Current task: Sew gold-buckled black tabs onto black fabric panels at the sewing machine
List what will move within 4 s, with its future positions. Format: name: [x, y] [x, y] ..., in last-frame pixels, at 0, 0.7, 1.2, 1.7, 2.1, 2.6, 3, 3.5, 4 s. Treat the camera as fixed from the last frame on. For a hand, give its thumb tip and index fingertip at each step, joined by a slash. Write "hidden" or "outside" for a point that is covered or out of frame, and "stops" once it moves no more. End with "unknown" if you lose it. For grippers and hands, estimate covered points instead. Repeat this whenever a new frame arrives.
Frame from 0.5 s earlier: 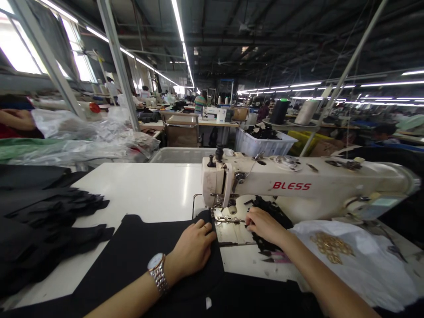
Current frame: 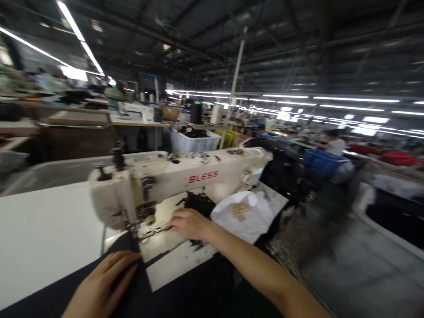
black fabric panel: [129, 296] outside stops
small black fabric tab: [168, 227] [153, 276] [146, 278] [146, 277] [147, 277] [140, 267] [139, 268] [138, 265] [131, 264]
gold buckle: hidden hidden hidden hidden [234, 215] [144, 259] [135, 270] [138, 262] [139, 260]
left hand: [133, 275]/[142, 264] [145, 281]/[158, 274] [148, 279]/[150, 285] [147, 278]/[151, 278] [143, 278]/[149, 276] [132, 270]/[133, 271] [130, 271]/[133, 270] [135, 266]/[132, 265] [120, 266]/[140, 257]
right hand: [171, 232]/[168, 232] [160, 273]/[160, 279] [232, 217]/[230, 222] [237, 214]/[238, 218] [237, 215]/[236, 219] [154, 257]/[144, 259] [142, 267]/[131, 266] [140, 263]/[142, 261] [137, 266]/[144, 261]

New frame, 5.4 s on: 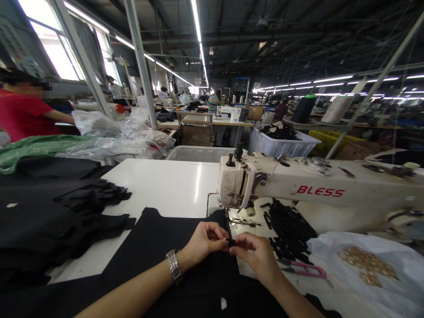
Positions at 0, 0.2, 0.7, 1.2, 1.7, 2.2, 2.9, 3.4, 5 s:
black fabric panel: [191, 283] [191, 283] [191, 283] [191, 283] [191, 283] [191, 283] [191, 283] [191, 283] [193, 265]
small black fabric tab: [231, 242] [232, 244] [229, 237] [230, 241] [231, 242] [230, 241] [230, 241] [230, 241] [225, 214]
gold buckle: [224, 239] [225, 240] [213, 227] [210, 230] [211, 231] [209, 230] hidden hidden [221, 210]
left hand: [231, 244]/[220, 242] [231, 247]/[221, 244] [230, 240]/[222, 227] [231, 245]/[222, 230] [231, 246]/[222, 230] [231, 241]/[220, 228] [225, 246]/[223, 237] [230, 243]/[233, 242] [224, 220]/[222, 222]
right hand: [229, 250]/[232, 246] [230, 248]/[233, 249] [242, 227]/[234, 246] [234, 237]/[233, 249] [233, 238]/[234, 252] [234, 233]/[233, 247] unknown

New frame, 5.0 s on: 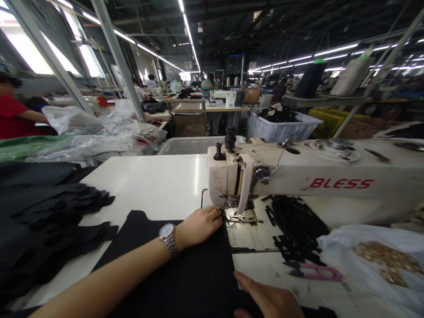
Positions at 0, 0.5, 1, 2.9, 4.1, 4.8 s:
black fabric panel: [185, 278] [186, 275] [189, 275] [188, 274] [187, 273] [143, 287]
left hand: [220, 222]/[219, 223] [218, 219]/[218, 223] [220, 219]/[219, 222] [219, 216]/[219, 219] [220, 214]/[218, 218] [184, 214]/[189, 216]

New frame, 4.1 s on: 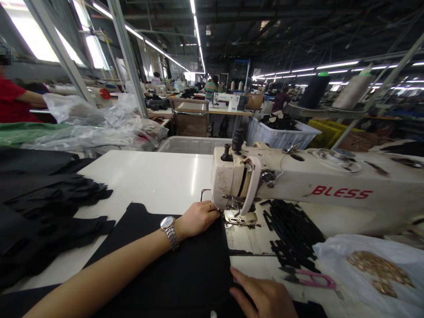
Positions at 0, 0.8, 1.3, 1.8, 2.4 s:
black fabric panel: [184, 272] [142, 283] [139, 94] [155, 145] hidden
left hand: [219, 215]/[216, 219] [185, 213]/[189, 215] unknown
right hand: [237, 288]/[229, 270] [166, 294]/[156, 252] outside [155, 206]/[153, 193] [156, 268]/[141, 267]

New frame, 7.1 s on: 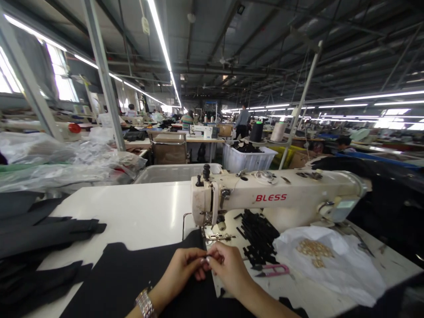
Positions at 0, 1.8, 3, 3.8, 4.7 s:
gold buckle: hidden hidden [202, 253] [196, 255] [193, 256]
left hand: [210, 260]/[213, 266] [204, 257]/[206, 259] [203, 250]/[197, 256] [200, 253]/[200, 260] [197, 256]/[190, 256]
right hand: [210, 260]/[206, 261] [208, 255]/[209, 256] [199, 252]/[202, 253] [201, 254]/[206, 256] [200, 258]/[201, 259]

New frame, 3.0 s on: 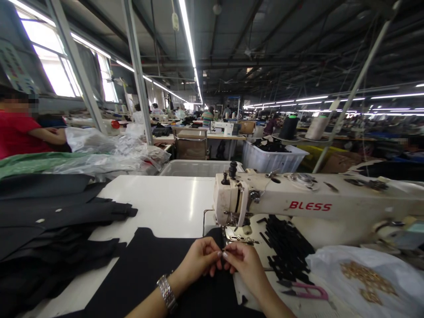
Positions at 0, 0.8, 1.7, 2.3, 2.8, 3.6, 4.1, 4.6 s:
black fabric panel: [159, 274] [159, 274] [159, 274] [159, 274] [159, 274] [182, 302] [180, 289] [184, 295]
small black fabric tab: [222, 254] [223, 253] [221, 255] [221, 256] [228, 261] [223, 238] [221, 230] [224, 232]
gold buckle: [223, 253] [218, 255] [215, 255] [202, 247] [211, 254] [217, 233] [215, 228] [218, 228]
left hand: [225, 250]/[218, 254] [223, 253]/[221, 260] [220, 257]/[212, 254] [222, 256]/[212, 246] [223, 264]/[229, 264] [223, 243]/[219, 249] [220, 234]/[218, 237] [222, 236]/[221, 239]
right hand: [221, 252]/[224, 253] [224, 254]/[228, 257] [222, 258]/[223, 259] [222, 255]/[225, 262] [229, 257]/[232, 266] unknown

